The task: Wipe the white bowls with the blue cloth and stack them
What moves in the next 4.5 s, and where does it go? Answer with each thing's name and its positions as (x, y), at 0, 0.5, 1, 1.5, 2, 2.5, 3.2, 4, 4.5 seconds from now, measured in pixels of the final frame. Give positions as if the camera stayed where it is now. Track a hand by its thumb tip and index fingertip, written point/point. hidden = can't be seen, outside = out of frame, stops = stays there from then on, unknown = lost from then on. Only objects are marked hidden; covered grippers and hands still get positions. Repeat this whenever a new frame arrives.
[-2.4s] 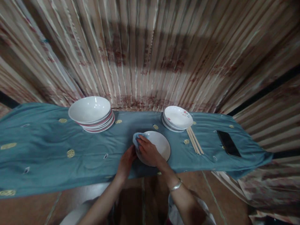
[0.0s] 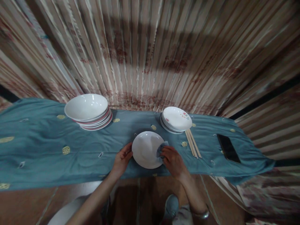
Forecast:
blue cloth: (162, 149) (157, 139) (137, 137) (136, 156) (150, 165) (166, 188) (171, 182) (186, 146) (184, 143)
shallow white bowl with dark rim: (148, 150) (148, 150) (151, 149) (150, 149) (151, 149) (151, 150) (164, 146) (181, 118) (179, 118)
left hand: (135, 151)/(135, 144) (136, 151)/(136, 143) (134, 153)/(136, 144) (131, 149)/(134, 144) (137, 150)/(137, 143) (138, 149)/(138, 142) (150, 148)/(145, 139) (170, 118)/(164, 114) (168, 118)/(165, 114)
right hand: (165, 157)/(158, 156) (161, 140)/(155, 135) (137, 149)/(132, 138) (138, 168)/(128, 161) (156, 176)/(145, 172) (168, 172)/(163, 173) (177, 166)/(176, 175) (197, 133)/(189, 132) (192, 130)/(185, 131)

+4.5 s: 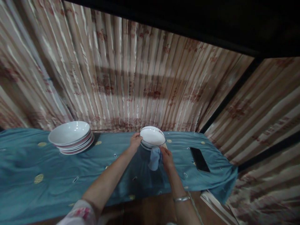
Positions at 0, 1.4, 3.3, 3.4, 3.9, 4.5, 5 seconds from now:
blue cloth: (155, 158) (119, 182) hidden (87, 151) (108, 172) (121, 195) (115, 176)
white bowl with blue flower pattern: (69, 133) (69, 133) (68, 133) (70, 131) (103, 143) (117, 161) (119, 166)
left hand: (143, 137)/(142, 134) (117, 162)/(115, 157) (66, 147)/(52, 140) (66, 147)/(52, 139) (95, 160)/(87, 148) (107, 172)/(104, 161) (108, 175)/(108, 164)
right hand: (159, 146)/(157, 147) (118, 166)/(117, 172) unknown

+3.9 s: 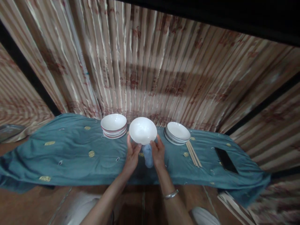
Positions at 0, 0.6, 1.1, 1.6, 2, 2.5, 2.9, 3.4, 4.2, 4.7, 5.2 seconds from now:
blue cloth: (148, 155) (159, 175) (153, 159) (150, 157) (153, 148) (162, 152) (153, 165) (151, 149) (165, 151) (153, 163) (151, 151)
white bowl with blue flower pattern: (143, 131) (152, 148) (153, 152) (155, 154) (156, 153) (157, 155) stops
left hand: (140, 143)/(129, 134) (146, 155)/(139, 147) (147, 158)/(141, 150) (146, 157)/(144, 148) (147, 157)/(144, 148) (150, 158)/(147, 148) (149, 158)/(147, 149) (151, 158)/(148, 148) stops
right hand: (151, 140)/(154, 133) (162, 158)/(166, 153) (158, 160)/(153, 154) (150, 167)/(143, 161) (151, 159)/(147, 150) (161, 160)/(159, 160) (155, 168)/(151, 168) (152, 150)/(150, 148) (166, 153)/(163, 152) (158, 166)/(153, 166) (153, 151)/(152, 149)

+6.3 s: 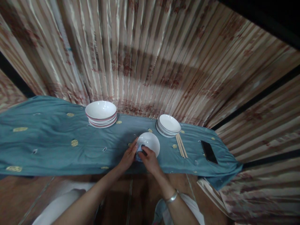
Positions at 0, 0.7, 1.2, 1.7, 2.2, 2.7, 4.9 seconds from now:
blue cloth: (140, 152) (148, 137) (147, 144) (143, 148) (158, 154) (168, 145) (153, 140)
white bowl with blue flower pattern: (148, 146) (148, 147) (150, 146) (149, 145) (147, 144) (146, 142) (145, 140)
left hand: (138, 144)/(139, 139) (142, 150)/(139, 138) (143, 150)/(140, 138) (142, 148)/(138, 138) (139, 146)/(135, 136) (139, 147)/(139, 138) (139, 134)/(143, 135)
right hand: (140, 152)/(138, 151) (149, 138)/(148, 136) (146, 148)/(146, 145) (145, 153)/(142, 154) (161, 155)/(160, 157) (171, 145)/(171, 146) (156, 142)/(153, 137)

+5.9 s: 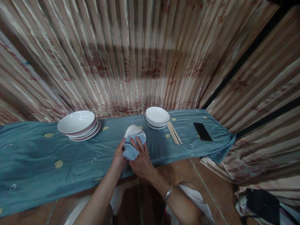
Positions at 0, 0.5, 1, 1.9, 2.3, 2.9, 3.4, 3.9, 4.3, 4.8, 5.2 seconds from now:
blue cloth: (133, 147) (140, 137) (140, 141) (138, 147) (132, 149) (130, 149) (135, 140) (140, 138) (144, 137) (142, 141) (142, 144)
white bowl with blue flower pattern: (134, 136) (138, 142) (137, 140) (130, 136) (131, 135) (136, 135) (141, 137) (138, 141) (133, 141) stops
left hand: (126, 138)/(128, 138) (134, 141)/(136, 142) (130, 138)/(133, 139) (122, 135)/(128, 131) (123, 136)/(130, 134) (127, 139)/(129, 139) (134, 142)/(134, 143) (129, 139)/(133, 138) (124, 138)/(131, 135) (123, 138)/(129, 135) (126, 137)/(132, 135)
right hand: (130, 160)/(124, 147) (140, 140)/(137, 133) unknown

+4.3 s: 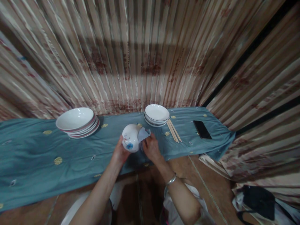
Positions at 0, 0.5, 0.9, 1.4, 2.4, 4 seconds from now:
blue cloth: (143, 134) (141, 139) (141, 141) (145, 138) (138, 133) (137, 150)
white bowl with blue flower pattern: (132, 138) (132, 138) (133, 136) (135, 137) (146, 133) (135, 130)
left hand: (123, 135)/(130, 132) (123, 135)/(128, 132) (125, 134)/(131, 132) (127, 133)/(132, 131) (137, 137)/(138, 137) (135, 135)/(136, 136)
right hand: (144, 139)/(141, 134) (145, 145)/(139, 141) (144, 147)/(138, 140) (147, 145)/(144, 138) (138, 146)/(133, 136) (138, 134)/(129, 137)

